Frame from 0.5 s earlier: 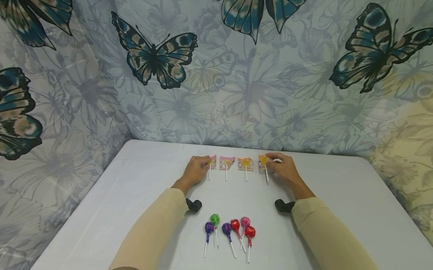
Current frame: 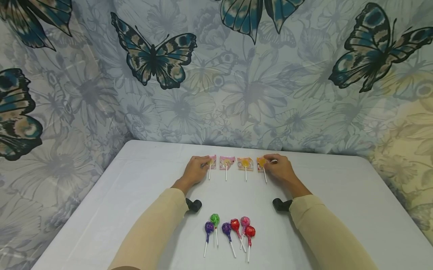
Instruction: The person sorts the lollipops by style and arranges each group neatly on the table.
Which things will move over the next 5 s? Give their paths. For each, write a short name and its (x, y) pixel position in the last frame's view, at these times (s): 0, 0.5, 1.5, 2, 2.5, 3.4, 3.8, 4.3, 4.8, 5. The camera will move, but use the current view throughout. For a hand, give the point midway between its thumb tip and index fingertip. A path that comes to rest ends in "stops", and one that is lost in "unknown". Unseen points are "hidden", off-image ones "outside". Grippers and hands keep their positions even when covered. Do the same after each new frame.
left hand: (215, 162) (215, 162) (215, 162) (215, 161) (212, 159) (209, 152) (205, 166) (205, 189) (208, 205) (210, 210)
right hand: (271, 161) (271, 163) (271, 164) (273, 163) (276, 161) (284, 158) (284, 172) (279, 194) (270, 208) (267, 213)

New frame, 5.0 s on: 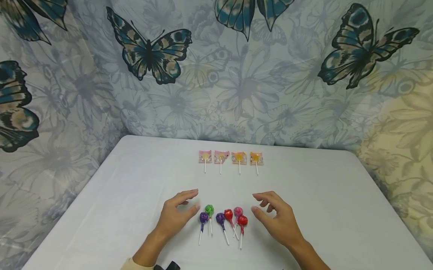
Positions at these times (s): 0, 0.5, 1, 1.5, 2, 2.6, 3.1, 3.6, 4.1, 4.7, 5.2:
round purple lollipop: (204, 220) (204, 220) (203, 218) (201, 217) (194, 199) (195, 178) stops
round red lollipop: (242, 223) (242, 223) (241, 221) (241, 222) (241, 221) (241, 222) (241, 223) (242, 222) (242, 222) (245, 220) (245, 210)
left hand: (205, 201) (209, 211) (210, 217) (209, 216) (201, 198) (202, 176) stops
right hand: (259, 203) (249, 214) (248, 221) (247, 221) (247, 221) (247, 221) (247, 222) (247, 222) (247, 222) (250, 221) (251, 210)

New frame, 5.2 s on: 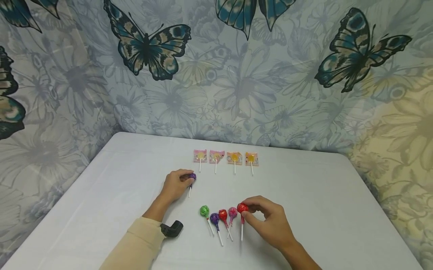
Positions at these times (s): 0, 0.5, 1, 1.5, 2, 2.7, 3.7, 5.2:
round red lollipop: (242, 210) (235, 191) (224, 181) (214, 174) (208, 175) (204, 179) stops
right hand: (248, 210) (241, 190) (229, 180) (218, 171) (212, 174) (209, 178) (210, 175) (237, 179)

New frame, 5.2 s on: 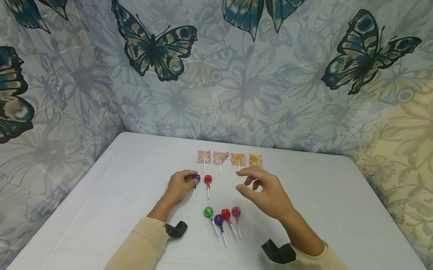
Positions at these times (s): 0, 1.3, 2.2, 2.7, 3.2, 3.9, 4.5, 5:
round pink lollipop: (236, 212) (236, 212) (237, 212) (239, 205) (241, 198) (235, 180) (230, 175) (226, 174)
right hand: (243, 181) (240, 205) (240, 212) (242, 205) (244, 198) (239, 180) (234, 174) (230, 172)

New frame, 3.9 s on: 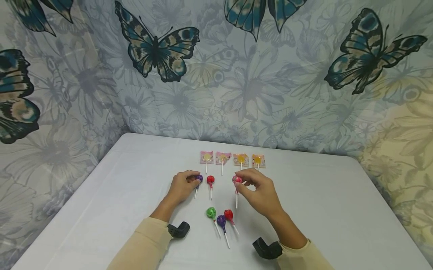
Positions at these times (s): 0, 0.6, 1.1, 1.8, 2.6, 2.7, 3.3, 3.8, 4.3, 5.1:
round pink lollipop: (237, 181) (232, 176) (228, 175) (226, 177) (224, 180) stops
right hand: (241, 181) (236, 174) (232, 173) (230, 176) (228, 180) (228, 180) (228, 180) (231, 178) (237, 182) (236, 200)

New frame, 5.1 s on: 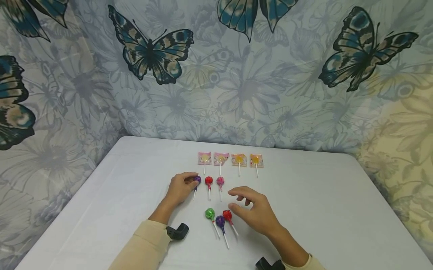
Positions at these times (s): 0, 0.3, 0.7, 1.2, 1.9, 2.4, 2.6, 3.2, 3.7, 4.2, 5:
round red lollipop: (227, 216) (227, 216) (227, 216) (229, 216) (230, 213) (239, 197) (240, 193) (237, 179) (235, 177) (234, 179) (234, 181)
right hand: (234, 200) (233, 204) (232, 209) (230, 215) (232, 213) (241, 197) (242, 192) (240, 177) (239, 176) (238, 177) (238, 180)

